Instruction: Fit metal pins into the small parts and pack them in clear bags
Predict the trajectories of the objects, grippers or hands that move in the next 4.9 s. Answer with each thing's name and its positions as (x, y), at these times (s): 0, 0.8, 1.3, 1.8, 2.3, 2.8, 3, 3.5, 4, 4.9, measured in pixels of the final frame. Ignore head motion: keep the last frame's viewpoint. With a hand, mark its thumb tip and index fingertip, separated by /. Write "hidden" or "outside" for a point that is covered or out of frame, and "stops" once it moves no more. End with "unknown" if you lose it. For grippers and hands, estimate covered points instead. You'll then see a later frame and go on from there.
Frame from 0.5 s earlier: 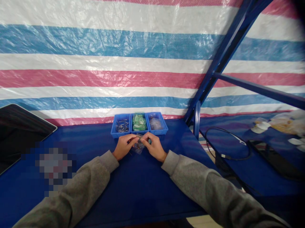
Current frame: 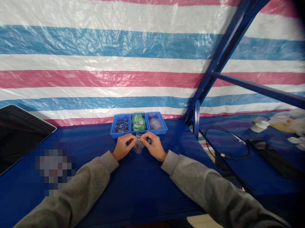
left hand: (137, 140)/(137, 143) (138, 141)/(139, 139) (138, 140)/(139, 140) (139, 140)/(139, 139) (136, 140)/(139, 138) (137, 141)/(139, 139) (137, 141)/(139, 140) (137, 139)/(137, 138) (137, 140)/(137, 140) (136, 138)/(137, 136)

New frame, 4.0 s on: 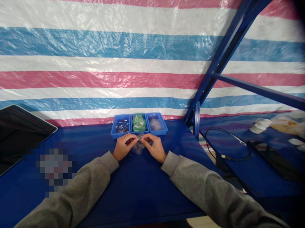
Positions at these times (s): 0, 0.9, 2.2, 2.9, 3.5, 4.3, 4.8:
left hand: (138, 141)/(137, 140) (136, 139)/(138, 137) (132, 137)/(134, 136) (133, 138)/(135, 136) (137, 139)/(138, 135) stops
right hand: (142, 140)/(141, 141) (145, 136)/(144, 137) (154, 147)/(151, 147) (144, 138)/(144, 139) (143, 138)/(144, 140) (142, 140)/(141, 143) (142, 139)/(141, 146)

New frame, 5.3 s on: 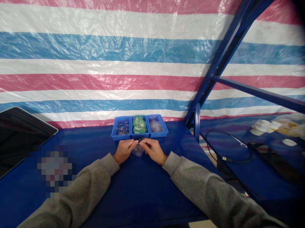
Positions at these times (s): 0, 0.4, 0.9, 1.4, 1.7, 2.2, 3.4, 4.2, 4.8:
left hand: (137, 142)/(133, 150) (137, 143)/(138, 144) (137, 142)/(133, 150) (138, 143)/(139, 143) (137, 142)/(138, 142) (137, 143)/(139, 143) (137, 141)/(139, 140) stops
right hand: (141, 144)/(141, 149) (142, 142)/(144, 152) (142, 142)/(141, 144) (143, 141)/(143, 147) (143, 141)/(143, 145) (143, 141)/(144, 148) (143, 142)/(142, 146) (143, 141)/(143, 145) (144, 140)/(143, 140)

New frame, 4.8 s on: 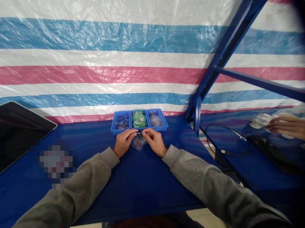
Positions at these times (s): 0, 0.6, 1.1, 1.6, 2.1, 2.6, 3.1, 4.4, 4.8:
left hand: (135, 134)/(138, 132) (138, 136)/(139, 132) (136, 134)/(136, 136) (137, 136)/(137, 136) (134, 134)/(134, 134) (134, 134)/(135, 133) (136, 134)/(138, 133) (136, 134)/(136, 135) (131, 131)/(131, 132)
right hand: (144, 134)/(142, 134) (143, 134)/(143, 137) (142, 135)/(141, 135) (143, 134)/(142, 141) (143, 135)/(144, 143) (143, 135)/(143, 142) (144, 134)/(142, 139) stops

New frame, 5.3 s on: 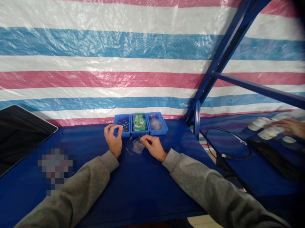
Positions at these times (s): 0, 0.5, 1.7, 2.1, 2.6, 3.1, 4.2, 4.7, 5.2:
small clear plastic bag: (138, 147) (138, 147) (139, 141) stops
left hand: (121, 128)/(121, 127) (125, 129)/(125, 127) (135, 136)/(137, 132) (138, 139)/(139, 138) (139, 140)/(140, 139) (139, 140)/(139, 140) (137, 139)/(137, 139) (138, 140)/(138, 141) (137, 139)/(137, 131)
right hand: (142, 139)/(140, 143) (142, 140)/(140, 143) (142, 139)/(143, 140) (144, 138)/(143, 136) (142, 141)/(142, 143) (141, 142)/(141, 143) (141, 141)/(141, 142) (143, 139)/(141, 140) (144, 138)/(142, 137)

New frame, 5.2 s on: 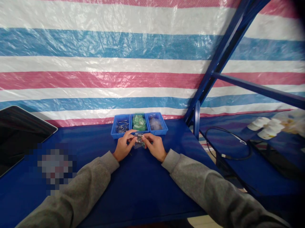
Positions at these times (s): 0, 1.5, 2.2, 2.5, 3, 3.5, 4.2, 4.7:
left hand: (137, 139)/(137, 132) (138, 140)/(139, 140) (136, 139)/(137, 137) (135, 140)/(138, 136) (138, 141)/(139, 139) (138, 141)/(139, 140) (136, 140)/(140, 137) (137, 141)/(141, 137)
right hand: (144, 139)/(142, 138) (145, 137)/(143, 137) (144, 139)/(141, 138) (144, 140)/(140, 136) (143, 140)/(142, 139) (143, 139)/(142, 141) (144, 138)/(143, 142) (144, 137)/(144, 144)

